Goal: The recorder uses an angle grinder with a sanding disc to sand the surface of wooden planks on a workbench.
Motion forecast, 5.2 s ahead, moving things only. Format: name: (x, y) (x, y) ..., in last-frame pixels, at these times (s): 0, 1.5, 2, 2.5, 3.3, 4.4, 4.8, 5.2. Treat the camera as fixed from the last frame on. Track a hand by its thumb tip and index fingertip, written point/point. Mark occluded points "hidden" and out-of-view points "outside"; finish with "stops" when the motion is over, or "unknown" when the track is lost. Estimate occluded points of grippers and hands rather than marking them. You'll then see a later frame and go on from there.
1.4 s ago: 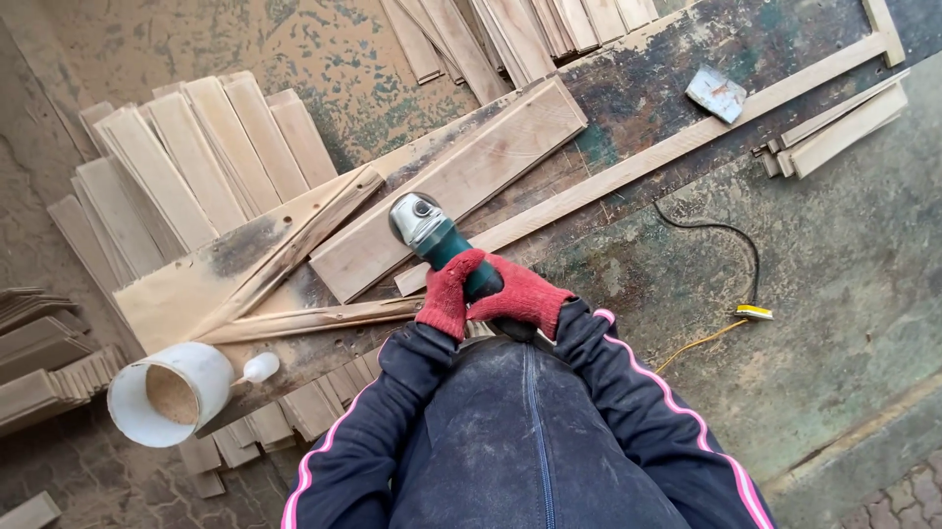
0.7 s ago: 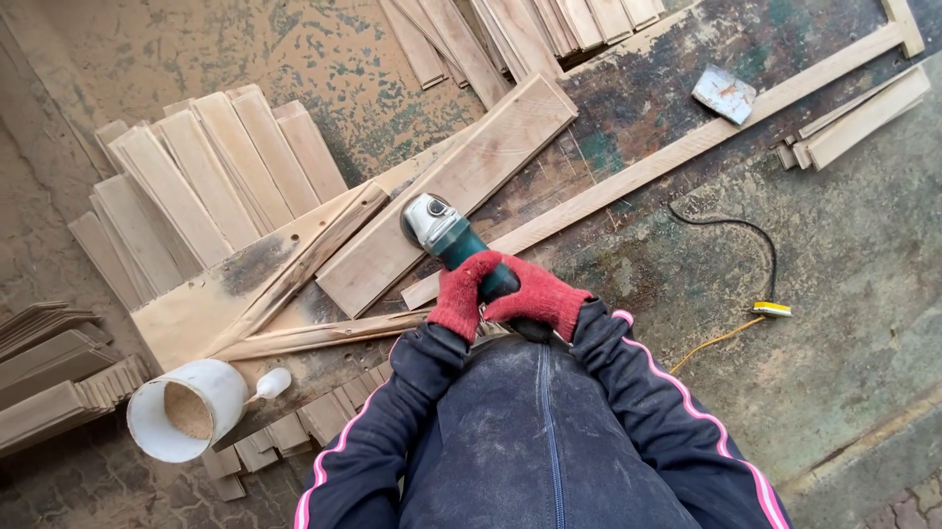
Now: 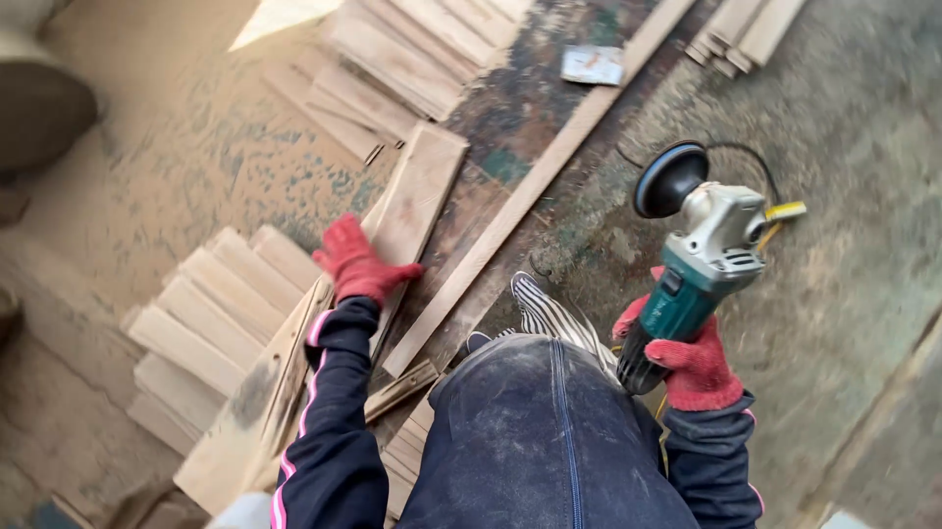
teal angle grinder with sanding disc: (692, 279) (667, 193) (644, 188) (722, 205) (674, 165) (394, 291) (412, 268) (405, 274)
wide pale wooden plank: (397, 235) (409, 276) (343, 294) (362, 291) (358, 284) (253, 380) stops
left hand: (424, 265)/(347, 214) (387, 301)/(393, 295) (361, 303)/(377, 321) (474, 173)/(428, 144) (472, 166)/(451, 148) (417, 293)/(421, 278) (434, 272)/(440, 257) (424, 272)/(432, 258)
right hand: (638, 354)/(652, 285) (639, 274)/(627, 193) (625, 273)/(610, 199) (694, 278)/(687, 212) (658, 242)/(644, 178) (423, 365)/(434, 331) (436, 340)/(453, 310) (431, 343)/(444, 313)

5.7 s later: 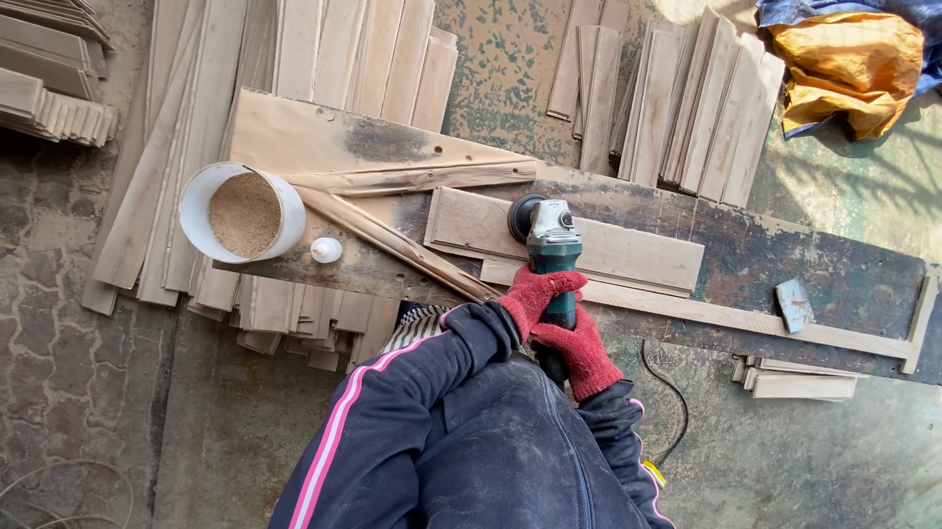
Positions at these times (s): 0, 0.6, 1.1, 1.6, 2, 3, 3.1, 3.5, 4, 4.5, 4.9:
teal angle grinder with sanding disc: (553, 260) (517, 254) (544, 263) (543, 261) (481, 241) (554, 259) (535, 252) (507, 243) (548, 254) (468, 254) (523, 282)
left hand: (582, 276)/(564, 269) (558, 261)/(533, 259) (581, 271)/(560, 269) (573, 269)/(555, 267) (519, 241)/(501, 245) (582, 270)/(566, 269) (560, 262)/(544, 260) (534, 245)/(517, 249) (583, 265)/(559, 262) (504, 255)/(489, 264) (550, 295)/(532, 290)
right hand: (523, 328)/(544, 314) (501, 325)/(522, 306) (519, 332)/(539, 319) (518, 330)/(537, 318) (470, 320)/(490, 297) (525, 318)/(542, 312) (512, 314)/(530, 305) (487, 309)/(503, 294) (522, 312)/(539, 305) (471, 327)/(484, 296) (489, 336)/(505, 326)

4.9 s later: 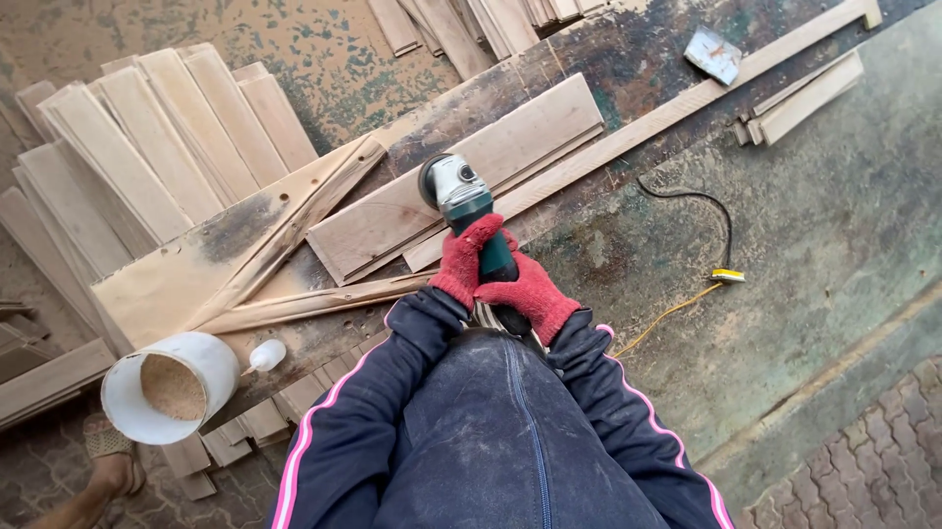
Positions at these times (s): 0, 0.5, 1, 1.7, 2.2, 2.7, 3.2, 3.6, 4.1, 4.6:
teal angle grinder with sanding disc: (473, 220) (433, 244) (409, 216) (423, 216) (409, 223) (413, 219) (469, 191) (419, 218) (470, 181) (393, 214)
left hand: (504, 217)/(493, 218) (469, 230)/(456, 235) (440, 200)/(438, 206) (449, 201)/(448, 206) (438, 210)/(439, 213) (444, 209)/(444, 212) (506, 183)/(498, 185) (459, 201)/(451, 208) (503, 172)/(495, 177) (424, 197)/(427, 202)
right hand: (464, 294)/(484, 270) (453, 322)/(466, 287) (423, 294)/(436, 257) (441, 287)/(455, 250) (423, 294)/(435, 251) (428, 289)/(444, 251) (470, 264)/(489, 244) (442, 292)/(456, 258) (469, 255)/(489, 240) (405, 290)/(425, 256)

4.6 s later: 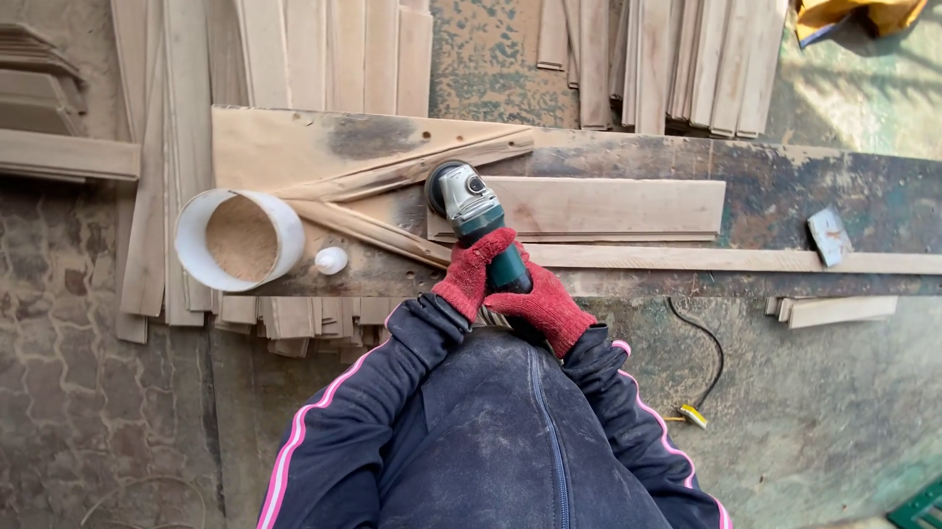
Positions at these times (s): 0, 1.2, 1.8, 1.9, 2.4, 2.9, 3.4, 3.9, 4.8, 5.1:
teal angle grinder with sanding disc: (483, 228) (543, 227) (551, 228) (567, 230) (527, 243) (598, 248) (560, 246) (513, 259) (501, 252) (513, 245)
left hand: (519, 227)/(506, 229) (590, 235)/(565, 230) (596, 238)/(575, 231) (608, 244)/(586, 236) (565, 249)/(549, 246) (628, 263)/(609, 254) (608, 254)/(585, 253) (562, 257)/(547, 252) (548, 245)/(537, 247) (542, 262)/(545, 246)
right hand: (474, 302)/(494, 278) (520, 293)/(539, 282) (526, 294)/(544, 284) (538, 295)/(557, 289) (517, 317)/(536, 297) (564, 317)/(585, 314) (543, 321)/(563, 306) (521, 338)/(534, 305) (510, 331)/(525, 297) (517, 325)/(533, 297)

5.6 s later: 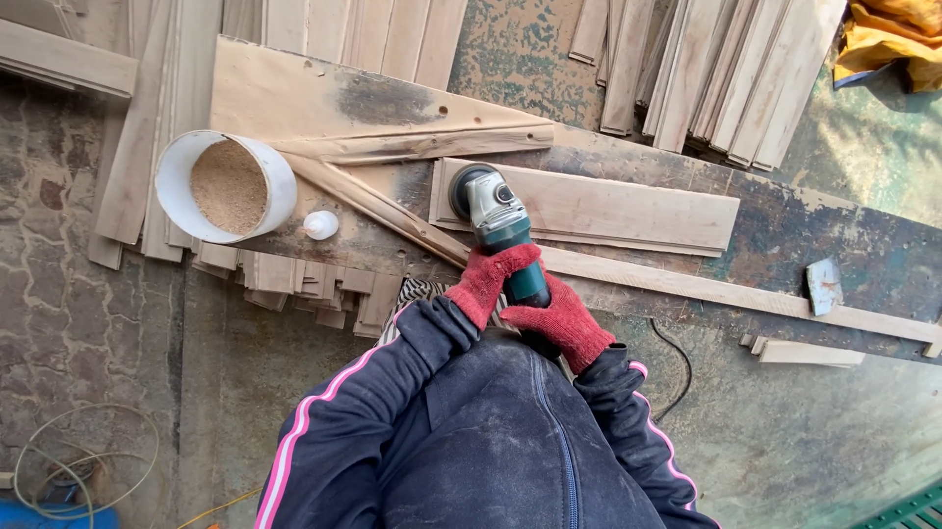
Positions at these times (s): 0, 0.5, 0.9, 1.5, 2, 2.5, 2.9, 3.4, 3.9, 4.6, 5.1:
teal angle grinder with sanding disc: (506, 237) (491, 232) (489, 234) (469, 225) (585, 242) (525, 237) (529, 235) (479, 240) (464, 238) (477, 226) (544, 229)
left hand: (534, 264)/(539, 254) (534, 233)/(519, 244) (524, 240)/(512, 240) (506, 233)/(496, 228) (609, 260)/(597, 250) (564, 254)/(547, 240) (568, 253)/(553, 241) (520, 250)/(511, 238) (506, 247)/(495, 237) (516, 239)/(506, 225) (583, 248)/(567, 237)
right hand: (493, 318)/(513, 292) (482, 312)/(503, 288) (480, 317)/(503, 293) (455, 308)/(481, 284) (543, 299)/(564, 301) (500, 309)/(522, 293) (499, 305)/(521, 291) (472, 321)/(493, 295) (459, 320)/(482, 291) (466, 307)/(488, 280) (511, 296)/(532, 287)

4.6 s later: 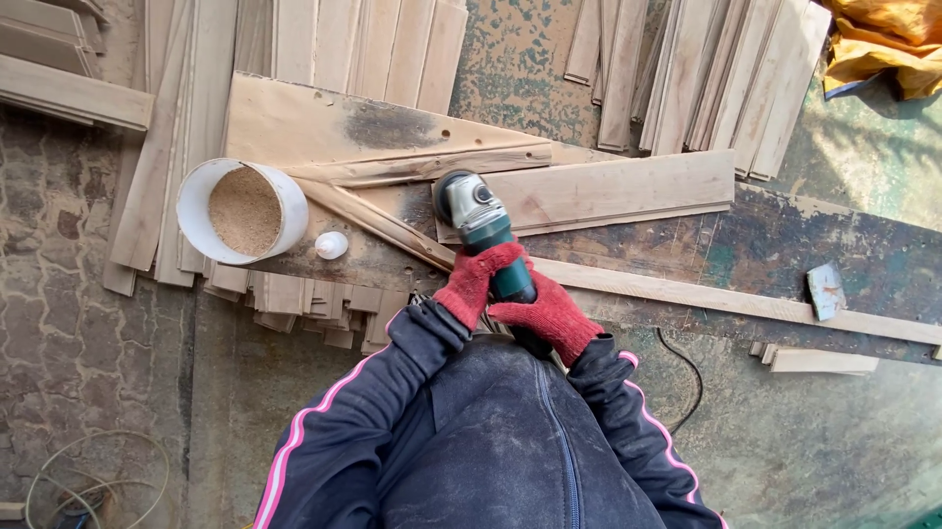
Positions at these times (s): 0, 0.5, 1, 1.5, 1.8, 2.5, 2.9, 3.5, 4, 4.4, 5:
teal angle grinder with sanding disc: (487, 237) (552, 236) (502, 251) (531, 241) (483, 254) (486, 244) (511, 271) (485, 293) (519, 268) (519, 261) (494, 254)
wide pale wooden plank: (586, 194) (586, 194) (586, 194) (586, 194) (586, 194) (586, 194) (586, 194) (575, 219) (549, 233) stops
left hand: (526, 247)/(515, 235) (593, 252)/(575, 242) (544, 266)/(530, 251) (571, 255)/(555, 245) (531, 258)/(518, 250) (521, 255)/(512, 239) (546, 293)/(540, 259) (520, 308)/(509, 269) (557, 288)/(547, 261) (549, 272)/(531, 264) (521, 263)/(504, 257)
right hand: (481, 317)/(500, 289) (525, 303)/(544, 294) (495, 330)/(515, 303) (510, 313)/(530, 297) (482, 334)/(500, 301) (489, 317)/(505, 294) (609, 234)/(628, 220) (613, 209)/(651, 187) (503, 348)/(520, 306) (490, 328)/(518, 301) (465, 321)/(489, 297)

